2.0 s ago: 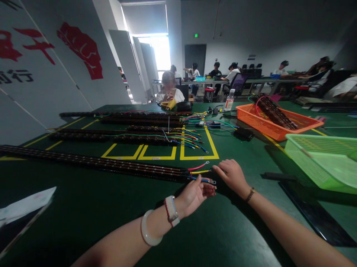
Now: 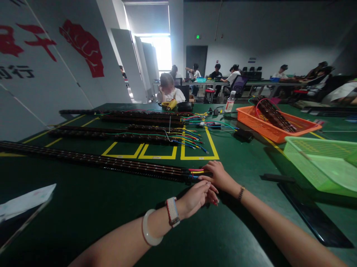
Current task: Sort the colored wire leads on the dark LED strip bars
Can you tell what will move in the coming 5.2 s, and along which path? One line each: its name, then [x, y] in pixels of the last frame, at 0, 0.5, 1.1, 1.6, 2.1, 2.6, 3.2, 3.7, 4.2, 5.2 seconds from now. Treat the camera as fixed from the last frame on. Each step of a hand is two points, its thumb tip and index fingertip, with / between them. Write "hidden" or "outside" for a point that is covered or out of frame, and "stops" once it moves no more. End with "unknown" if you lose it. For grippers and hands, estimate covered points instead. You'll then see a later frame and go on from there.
red wire lead: [197, 170] [194, 173] [192, 174] [192, 174] [201, 176] [200, 173] [198, 168] stops
yellow wire lead: [197, 173] [194, 176] [192, 177] [192, 177] [202, 179] [203, 177] [204, 177] [203, 176] [203, 176] [198, 171]
blue wire lead: [195, 177] [193, 178] [192, 180] [192, 180] [202, 182] stops
left hand: [210, 183]/[215, 190] [204, 174]/[219, 186] [200, 173]/[207, 179] [200, 172]/[211, 178] [200, 172]/[215, 180] [198, 171]/[216, 182] [201, 173]/[216, 185] stops
right hand: [199, 178]/[202, 171] [202, 176]/[206, 179] [203, 181]/[204, 182] [207, 184]/[201, 176] [210, 179]/[214, 180] [209, 171]/[215, 176] [207, 161]/[208, 164] [208, 159]/[208, 163] [209, 167]/[211, 172] [207, 166]/[212, 171]

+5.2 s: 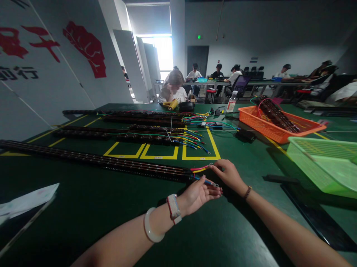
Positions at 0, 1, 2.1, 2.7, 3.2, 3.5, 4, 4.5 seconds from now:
blue wire lead: [206, 182] [205, 182] [201, 177] [202, 177] [201, 178] stops
left hand: [204, 173]/[217, 186] [204, 173]/[214, 183] [209, 180]/[216, 189] [232, 233]/[226, 232] [231, 235]/[226, 232] [231, 236]/[225, 233] [232, 235]/[225, 232] [215, 184]/[215, 195]
right hand: [210, 167]/[214, 172] [212, 185]/[220, 185] [212, 174]/[219, 179] [214, 172]/[219, 178] [214, 175]/[217, 181] [210, 174]/[209, 167] [207, 177]/[207, 166] [204, 178]/[209, 175]

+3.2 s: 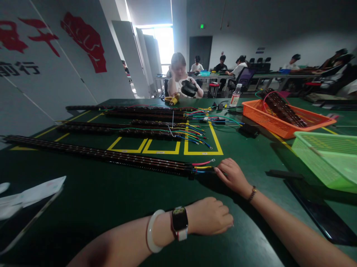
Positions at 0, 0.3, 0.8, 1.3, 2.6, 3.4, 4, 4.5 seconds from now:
red wire lead: [203, 163] [203, 163] [203, 163] [202, 165] [197, 169] [203, 163] [198, 158] [202, 160]
left hand: [232, 227]/[227, 225] [232, 228]/[226, 225] [232, 228]/[226, 224] [216, 179]/[217, 189] [203, 166]/[215, 172] [203, 162]/[215, 166] stops
right hand: [216, 170]/[218, 175] [212, 169]/[211, 162] [209, 172]/[209, 161] [205, 173]/[211, 170] [214, 176]/[214, 170] [212, 163]/[216, 168] [201, 144]/[205, 149] [215, 168]/[222, 174]

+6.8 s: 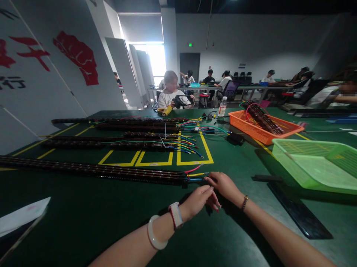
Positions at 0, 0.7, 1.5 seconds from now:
right hand: [205, 179]/[210, 183] [208, 175]/[210, 178] [206, 177]/[207, 170]

